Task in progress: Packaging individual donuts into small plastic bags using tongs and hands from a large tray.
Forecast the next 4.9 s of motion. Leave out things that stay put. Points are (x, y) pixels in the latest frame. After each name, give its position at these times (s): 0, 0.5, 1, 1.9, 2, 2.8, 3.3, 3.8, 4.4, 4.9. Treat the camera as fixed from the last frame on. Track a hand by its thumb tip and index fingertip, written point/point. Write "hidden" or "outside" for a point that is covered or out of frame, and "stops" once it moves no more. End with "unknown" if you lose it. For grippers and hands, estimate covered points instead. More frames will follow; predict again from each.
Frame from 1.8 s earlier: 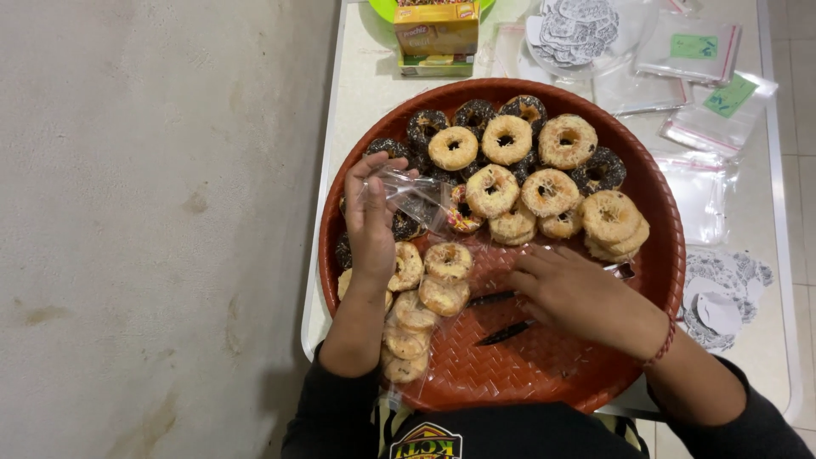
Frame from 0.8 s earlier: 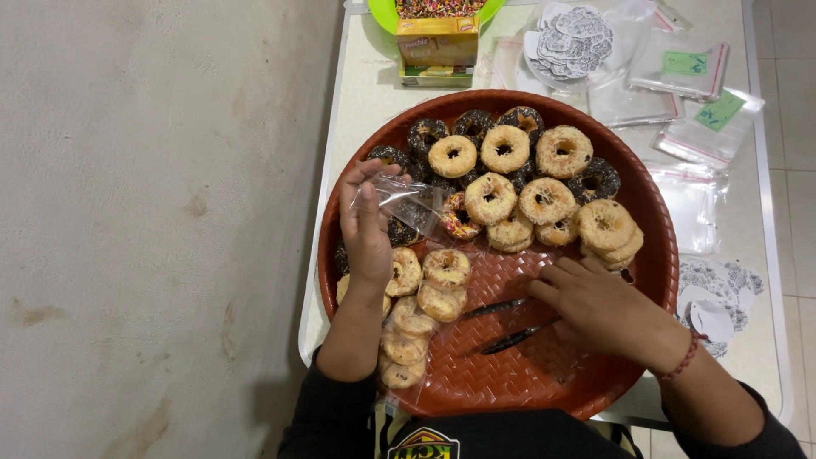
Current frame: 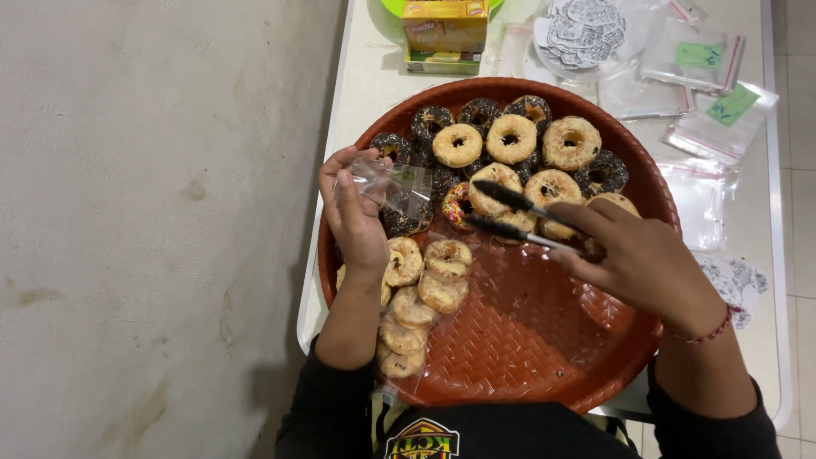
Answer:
metal tongs with black tips: (542, 223) (531, 197) (492, 250) (486, 258) (484, 258) (515, 193) (502, 176) (502, 177) (506, 213) (505, 224)
small clear plastic bag: (391, 185) (382, 183) (363, 186) (360, 184) (360, 184) (364, 189) (368, 182) (372, 179) (373, 172) (386, 174)
pale yellow donut: (456, 144) (456, 144) (456, 144) (456, 144) (456, 144) (456, 144) (456, 144) (453, 148) (435, 179) (430, 196)
pale donut in clear wrapper: (447, 258) (447, 258) (446, 262) (461, 271) stops
left hand: (345, 173)/(354, 154) (337, 176)/(344, 155) (307, 184)/(314, 160) (306, 184)/(313, 161) (306, 184)/(313, 161) (317, 191)/(316, 164) (322, 185)/(324, 158) (320, 185)/(323, 157) (323, 165)/(343, 148) (340, 163)/(361, 148)
right hand: (554, 257)/(548, 213) (549, 248)/(551, 201) (512, 270)/(504, 244) (511, 270)/(507, 258) (507, 270)/(504, 259) (533, 218)/(535, 180) (520, 188)/(519, 159) (533, 199)/(529, 180) (535, 226)/(527, 209) (534, 233)/(526, 215)

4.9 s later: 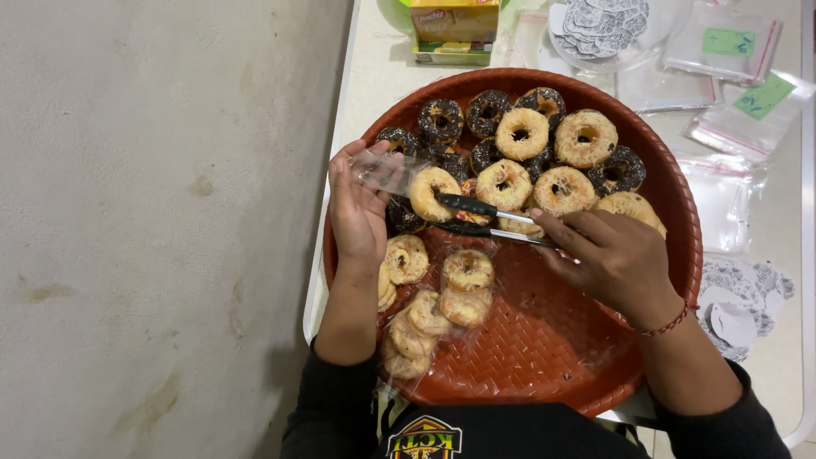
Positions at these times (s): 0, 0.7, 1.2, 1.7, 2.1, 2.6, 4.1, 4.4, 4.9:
small clear plastic bag: (389, 172) (401, 187) (396, 187) (403, 180) (406, 168) (412, 168) (405, 166) (414, 158) (412, 156)
pale yellow donut: (435, 194) (431, 206) (430, 206) (434, 206) (436, 195) (440, 193) (429, 181) (432, 173) (433, 173)
left hand: (342, 161)/(365, 145) (369, 162)/(379, 144) (387, 169)/(381, 142) (397, 176)/(378, 133) (414, 181)/(390, 137) (432, 190)/(402, 145) (416, 180)/(380, 141) (421, 182)/(386, 142) (425, 185)/(390, 142)
right hand: (542, 234)/(534, 216) (539, 242)/(534, 224) (541, 242)/(535, 224) (540, 242)/(535, 224) (542, 234)/(534, 220) (544, 231)/(535, 217) (544, 256)/(534, 230) stops

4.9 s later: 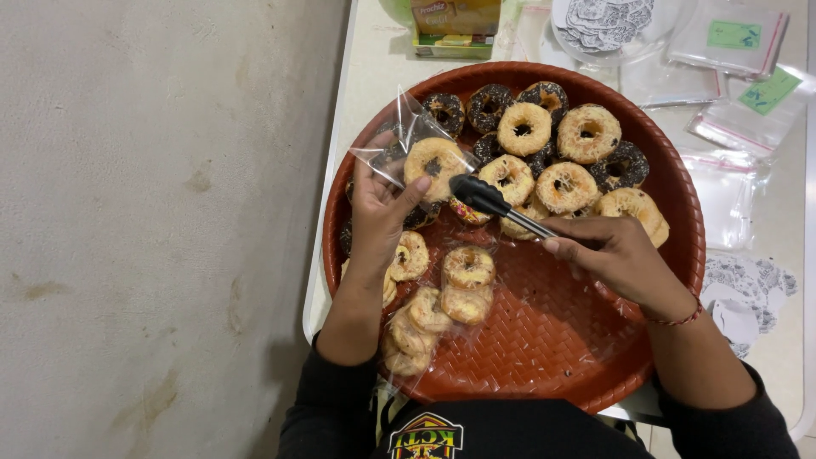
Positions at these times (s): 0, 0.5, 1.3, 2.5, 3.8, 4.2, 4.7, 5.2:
metal tongs with black tips: (523, 221) (523, 220) (517, 205) (520, 203) (519, 203) (517, 205) (595, 259) (580, 323)
small clear plastic bag: (413, 150) (415, 151) (412, 151) (428, 152) (438, 164) (440, 166) (414, 155) (405, 157)
pale yellow donut: (435, 168) (435, 169) (426, 160) (431, 158) (431, 162) (429, 163) (395, 156) (396, 165)
left hand: (427, 181)/(391, 137) (432, 183)/(395, 138) (428, 178)/(380, 137) (433, 177)/(422, 151) (424, 173)/(402, 138) (427, 176)/(407, 144) (390, 165)/(369, 142) (394, 184)/(382, 153)
right hand: (550, 249)/(538, 225) (549, 247)/(538, 220) (541, 242)/(550, 203) (547, 234)/(554, 200) (546, 235)/(554, 201) (547, 236)/(550, 202) (625, 292)/(614, 242) (612, 332)/(583, 300)

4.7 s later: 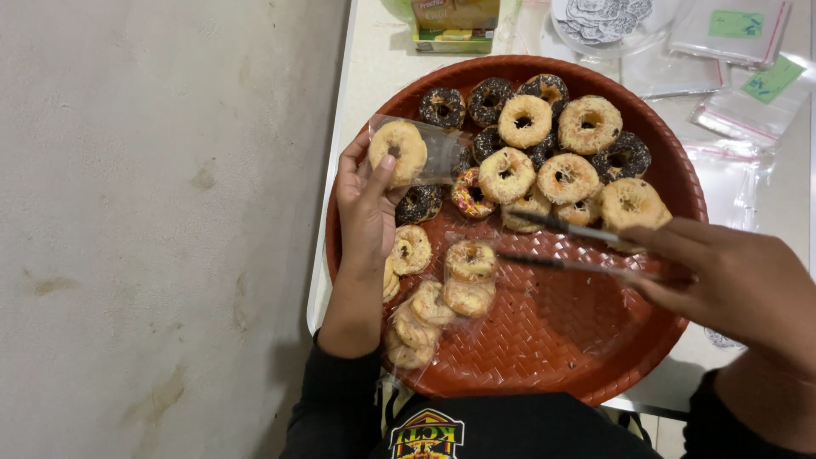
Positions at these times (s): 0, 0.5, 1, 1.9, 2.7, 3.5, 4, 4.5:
metal tongs with black tips: (599, 252) (585, 318) (580, 309) stops
small clear plastic bag: (416, 150) (406, 152) (481, 253) (470, 257) (474, 251) stops
pale yellow donut: (396, 152) (398, 160) (466, 244) (469, 253) stops
left hand: (391, 161)/(370, 138) (396, 180)/(383, 149) (449, 245)/(461, 206) (462, 310)/(479, 301) (438, 326)/(455, 294) (408, 143)/(401, 159) (423, 150)/(419, 160) (459, 175)/(451, 154)
right hand: (630, 285)/(618, 236) (617, 327)/(587, 295) (540, 280)/(540, 214) (504, 282)/(482, 246) (512, 265)/(488, 231) (701, 185)/(758, 191) (753, 179)/(769, 178) unknown

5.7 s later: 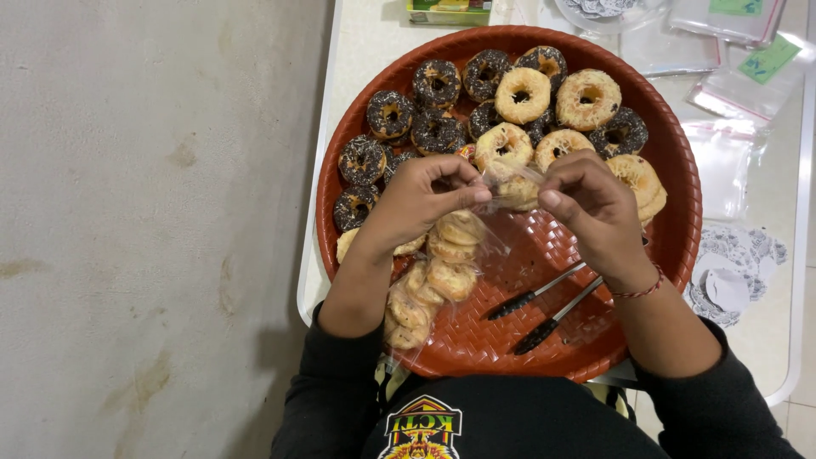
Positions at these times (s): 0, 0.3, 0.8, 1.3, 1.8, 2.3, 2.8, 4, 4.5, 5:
small clear plastic bag: (507, 204) (501, 251) (506, 203) (506, 193) (503, 192) (525, 188) (541, 190) (441, 149) (395, 144) (328, 163)
left hand: (490, 199)/(487, 194) (498, 215)/(500, 216) (475, 171)/(474, 142) (485, 193)/(493, 181) (479, 178)/(485, 179) (477, 172)/(497, 158) (486, 182)/(507, 158) (404, 131)/(422, 100) (357, 125)/(387, 96) (267, 154)/(301, 115)
right hand: (547, 194)/(541, 193) (551, 229)/(518, 232) (521, 198)/(522, 191) (520, 189)/(518, 182) (509, 205)/(501, 185) (509, 216)/(502, 174) (510, 225)/(498, 175) (499, 250)/(497, 188) (589, 291)/(554, 265) (604, 296)/(581, 256)

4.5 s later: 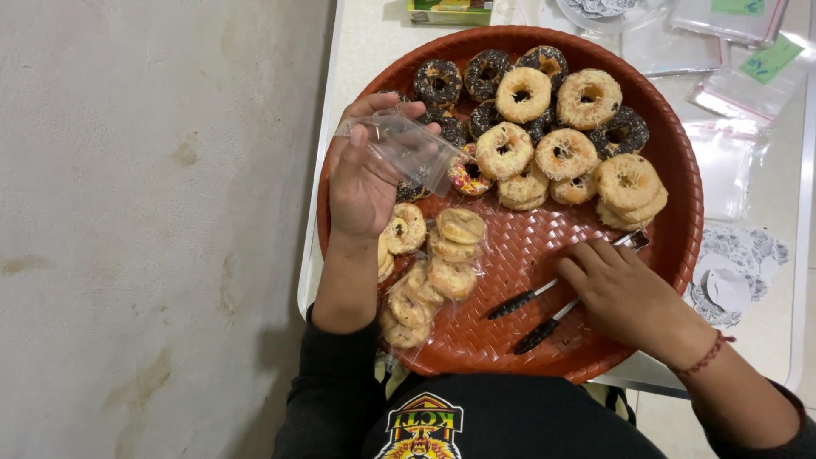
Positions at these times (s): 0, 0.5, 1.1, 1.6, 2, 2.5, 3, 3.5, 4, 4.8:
metal tongs with black tips: (567, 289) (577, 279) (458, 246) (454, 243) (458, 236) (522, 201) (530, 202) stops
small clear plastic bag: (403, 149) (337, 167) (316, 184) (327, 178) (322, 175) (378, 128) (388, 132) (391, 138) (394, 141) (407, 139)
pale yellow donut: (379, 252) (379, 252) (379, 252) (379, 252) (366, 243) (433, 167) (441, 165) (443, 170) (450, 167) (451, 159)
left hand: (365, 130)/(394, 102) (278, 159)/(311, 121) (251, 175)/(281, 128) (260, 168)/(291, 124) (256, 164)/(288, 118) (346, 115)/(362, 84) (353, 133)/(363, 90) (363, 136)/(386, 91) (364, 145)/(390, 95) (392, 155)/(402, 91)
right hand: (593, 294)/(559, 268) (609, 299)/(586, 259) (480, 269)/(478, 231) (468, 264)/(462, 225) (484, 254)/(473, 222) (544, 236)/(549, 193) (545, 236)/(550, 197) (550, 239)/(553, 196) stops

